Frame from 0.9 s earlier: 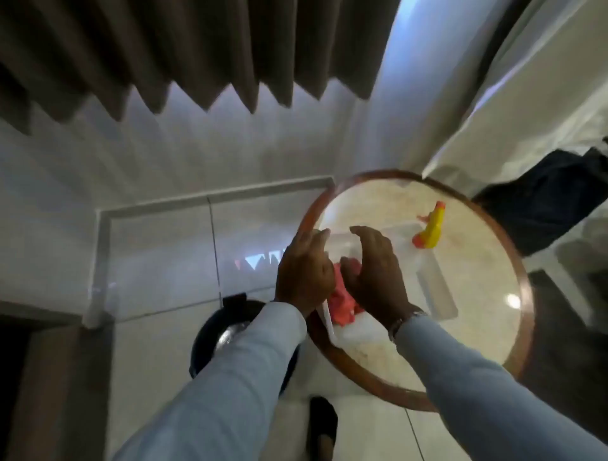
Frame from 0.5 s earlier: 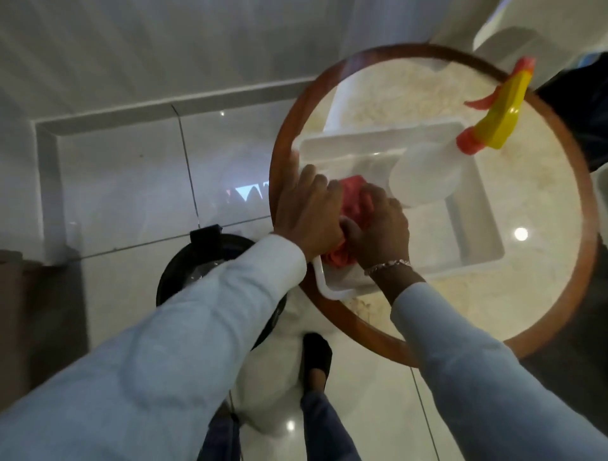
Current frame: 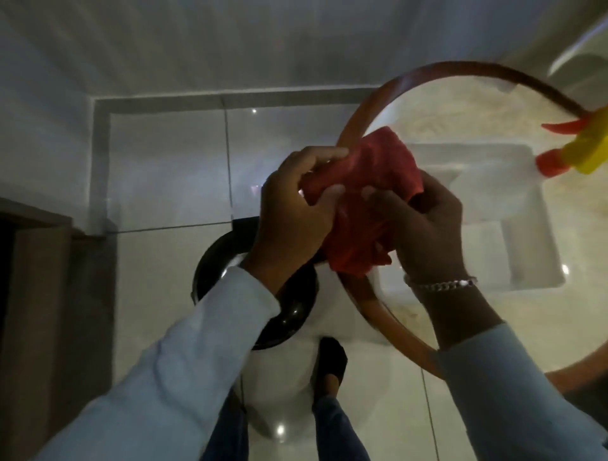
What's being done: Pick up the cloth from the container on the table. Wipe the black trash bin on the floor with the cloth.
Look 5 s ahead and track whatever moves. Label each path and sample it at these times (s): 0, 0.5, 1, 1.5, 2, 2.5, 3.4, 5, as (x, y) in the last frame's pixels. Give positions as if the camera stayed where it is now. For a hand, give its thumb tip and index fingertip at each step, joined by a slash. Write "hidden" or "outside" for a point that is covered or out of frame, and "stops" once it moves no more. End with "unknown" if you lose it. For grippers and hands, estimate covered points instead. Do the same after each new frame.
red cloth: (366, 195) (257, 278) (256, 270) (254, 266) (257, 281) (252, 293) (226, 282) (248, 309)
left hand: (341, 183)/(340, 155) (244, 297)/(215, 241) (240, 325)/(227, 257) (240, 324)/(228, 257) (240, 323)/(227, 257) (233, 324)/(223, 255) (227, 307)/(208, 247) (259, 301)/(230, 307)
right hand: (368, 191)/(377, 179) (262, 265)/(260, 249) (243, 290)/(252, 257) (237, 278)/(256, 249) (243, 301)/(247, 273) (241, 303)/(259, 282) (259, 261)/(261, 239) (271, 253)/(276, 233)

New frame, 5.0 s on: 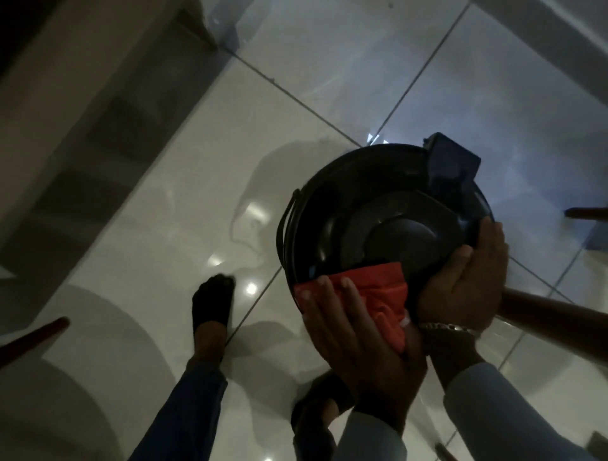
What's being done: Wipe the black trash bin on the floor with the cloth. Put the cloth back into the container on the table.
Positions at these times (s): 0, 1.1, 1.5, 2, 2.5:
red cloth: (366, 300) (365, 338) (382, 345) (436, 409) outside
left hand: (395, 305)/(340, 273) (354, 377)/(405, 357) (372, 344)/(393, 283) (424, 382)/(447, 378) unknown
right hand: (465, 249)/(488, 223) (454, 253)/(479, 225) (432, 358)/(463, 369) (417, 436)/(428, 421) outside

